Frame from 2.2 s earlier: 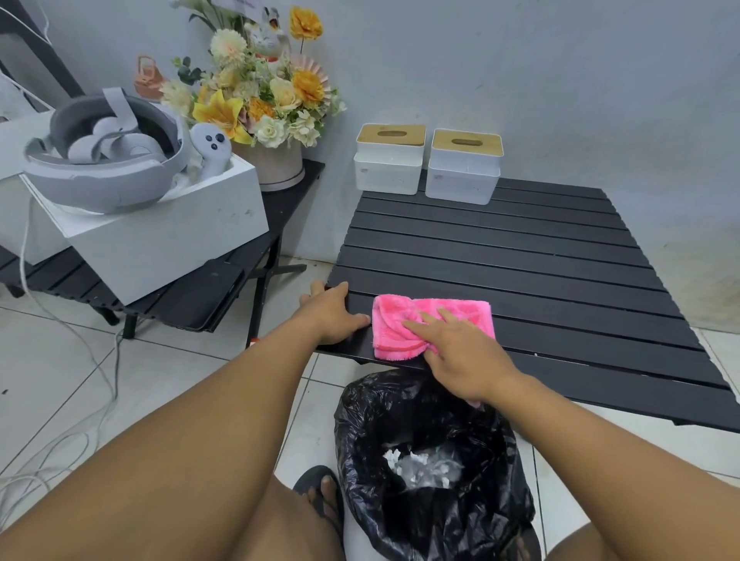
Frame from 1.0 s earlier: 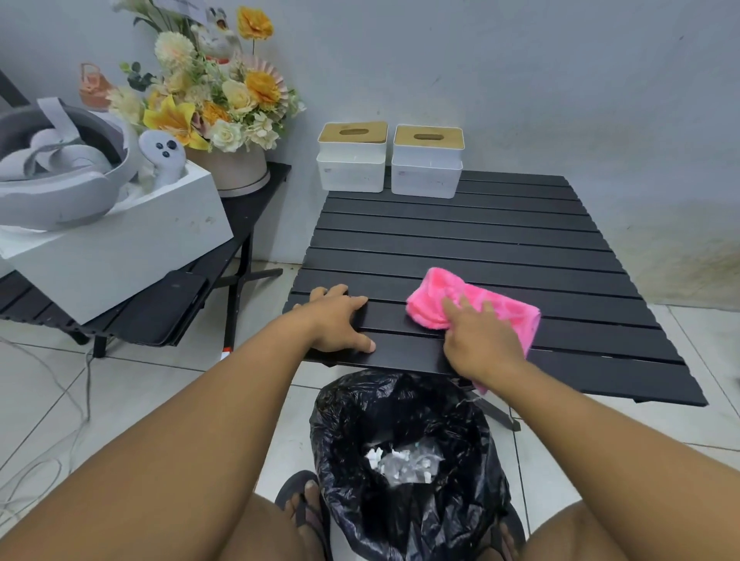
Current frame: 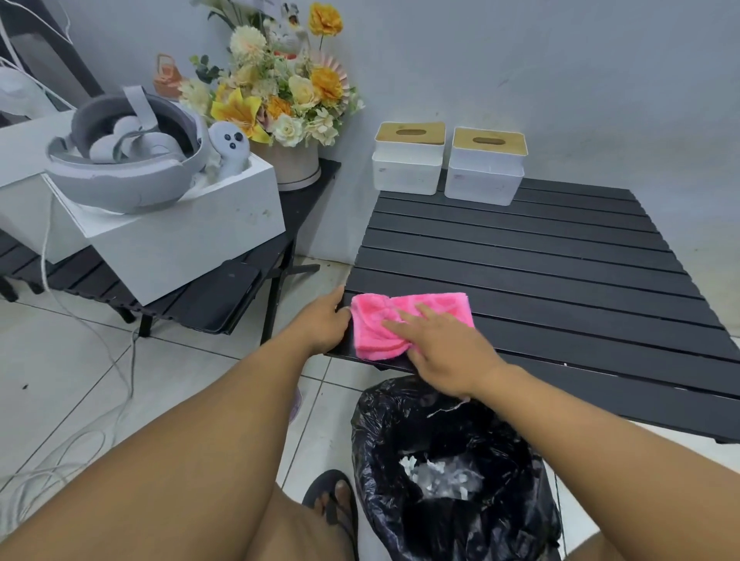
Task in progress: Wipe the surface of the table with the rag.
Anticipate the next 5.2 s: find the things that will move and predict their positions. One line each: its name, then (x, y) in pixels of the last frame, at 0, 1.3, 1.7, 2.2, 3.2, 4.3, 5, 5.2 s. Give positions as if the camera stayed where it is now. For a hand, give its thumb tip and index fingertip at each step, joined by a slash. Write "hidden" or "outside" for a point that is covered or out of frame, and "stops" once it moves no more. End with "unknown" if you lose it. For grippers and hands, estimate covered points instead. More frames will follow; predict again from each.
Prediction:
pink rag: (412, 323) (460, 312) (444, 309) (412, 316) (430, 345) (560, 342) (621, 363) (621, 350)
left hand: (349, 305)/(356, 291) (336, 300)/(344, 285) (339, 301)/(345, 284) (339, 300)/(342, 283) (373, 321)/(358, 293) (471, 366)/(462, 308) (509, 371)/(499, 312) (512, 375)/(501, 312)
right hand: (410, 343)/(384, 314) (445, 332)/(428, 298) (435, 328)/(418, 297) (402, 341)/(379, 307) (431, 373)/(401, 341) (565, 366)/(526, 335) (625, 393)/(594, 362) (616, 374)/(581, 339)

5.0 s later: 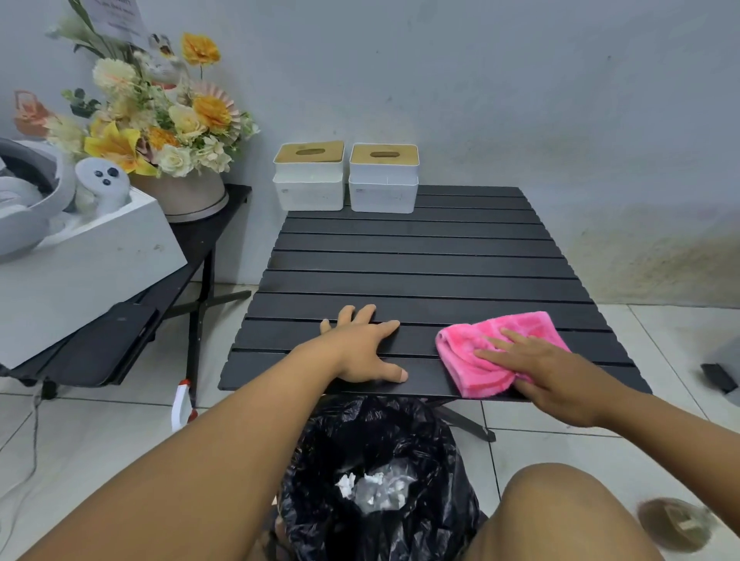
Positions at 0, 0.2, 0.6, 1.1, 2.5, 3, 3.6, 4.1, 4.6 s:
pink rag: (501, 350) (502, 338) (487, 367) (529, 349) (562, 344) (510, 344) (593, 353) (491, 349) (419, 376)
left hand: (406, 375)/(397, 318) (408, 378)/(399, 318) (424, 385)/(411, 319) (452, 392)/(439, 326) (461, 392)/(445, 323) (442, 390)/(428, 319) (435, 388)/(420, 318) (423, 394)/(414, 320) (342, 375)/(345, 337)
right hand: (509, 377)/(477, 353) (502, 361)/(470, 333) (497, 393)/(463, 367) (519, 372)/(497, 334) (547, 363)/(530, 331) (499, 360)/(481, 327) (585, 378)/(564, 340) (483, 371)/(459, 336) (439, 369)/(404, 356)

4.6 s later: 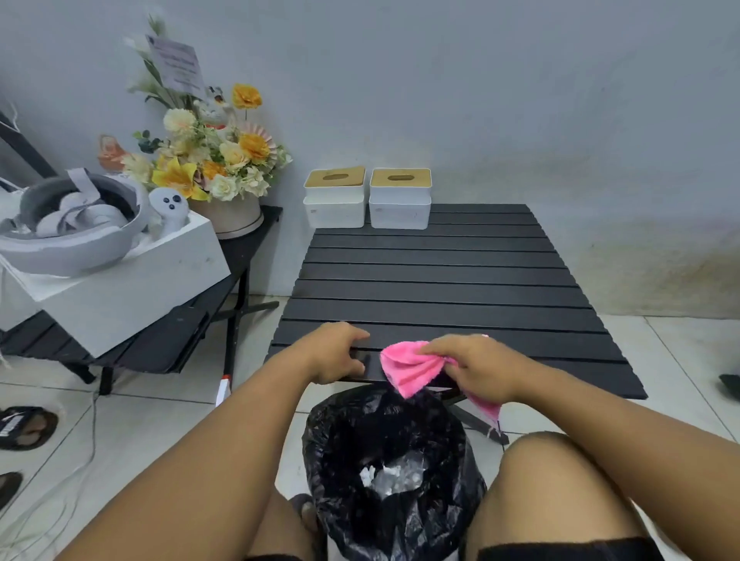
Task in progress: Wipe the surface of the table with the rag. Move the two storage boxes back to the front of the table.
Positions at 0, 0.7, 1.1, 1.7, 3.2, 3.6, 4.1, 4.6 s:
pink rag: (430, 370) (409, 327) (440, 352) (522, 356) (544, 353) stops
white storage box with wooden lid: (400, 198) (400, 198) (400, 198) (400, 198) (400, 198) (406, 198) (453, 209) (471, 210)
left hand: (363, 365)/(365, 335) (405, 325)/(404, 298) (427, 309)/(429, 284) (401, 329)/(397, 314) (382, 212)/(379, 196) (385, 209)/(382, 208) (431, 224)/(427, 224) (450, 224)/(444, 227)
right hand: (445, 360)/(416, 349) (423, 349)/(415, 306) (454, 312)/(461, 323) (495, 344)/(524, 318) (425, 215)/(428, 200) (424, 214)/(430, 213) (471, 227)/(485, 230) (493, 226)/(503, 228)

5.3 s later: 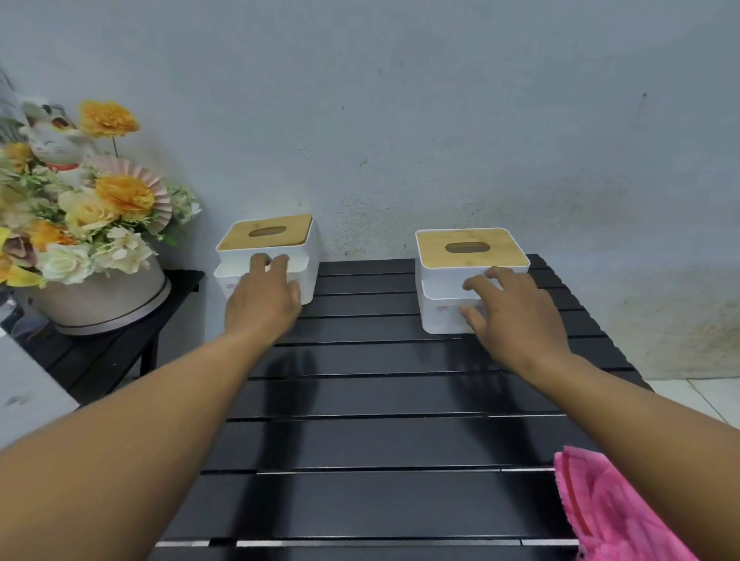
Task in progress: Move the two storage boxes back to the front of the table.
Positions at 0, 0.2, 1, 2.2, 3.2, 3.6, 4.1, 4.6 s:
white storage box with wooden lid: (268, 259) (267, 261) (290, 274) (337, 284) stops
left hand: (292, 278)/(283, 259) (263, 289)/(261, 267) (292, 290)/(281, 295) (344, 302)/(332, 301) (347, 304)/(334, 304) stops
right hand: (467, 305)/(468, 285) (470, 304)/(468, 294) (471, 303)/(471, 291) (483, 296)/(482, 315) (485, 296)/(486, 320) (484, 295)/(488, 321) (482, 295)/(477, 311) (484, 297)/(480, 310)

